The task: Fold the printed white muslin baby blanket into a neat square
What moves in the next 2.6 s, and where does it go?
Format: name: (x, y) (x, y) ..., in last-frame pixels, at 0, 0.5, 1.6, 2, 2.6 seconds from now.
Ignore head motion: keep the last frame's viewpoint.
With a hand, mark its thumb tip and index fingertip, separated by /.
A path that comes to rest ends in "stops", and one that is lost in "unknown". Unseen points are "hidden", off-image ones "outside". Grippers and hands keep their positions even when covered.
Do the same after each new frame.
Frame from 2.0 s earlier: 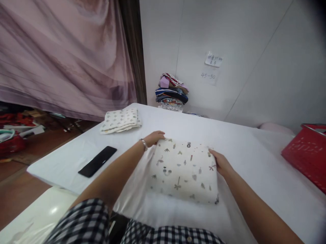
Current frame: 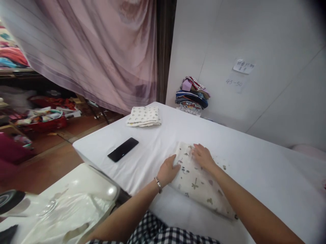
translucent plastic bag: (196, 200) (195, 197) (192, 196) stops
left hand: (179, 166)/(176, 156) (178, 168)/(177, 157) (177, 146)/(180, 145) (179, 146)/(181, 145) (180, 143)/(181, 144)
right hand: (193, 151)/(192, 145) (184, 145)/(184, 145) (184, 146)/(183, 143) (186, 148)/(185, 147) (187, 148)/(185, 147)

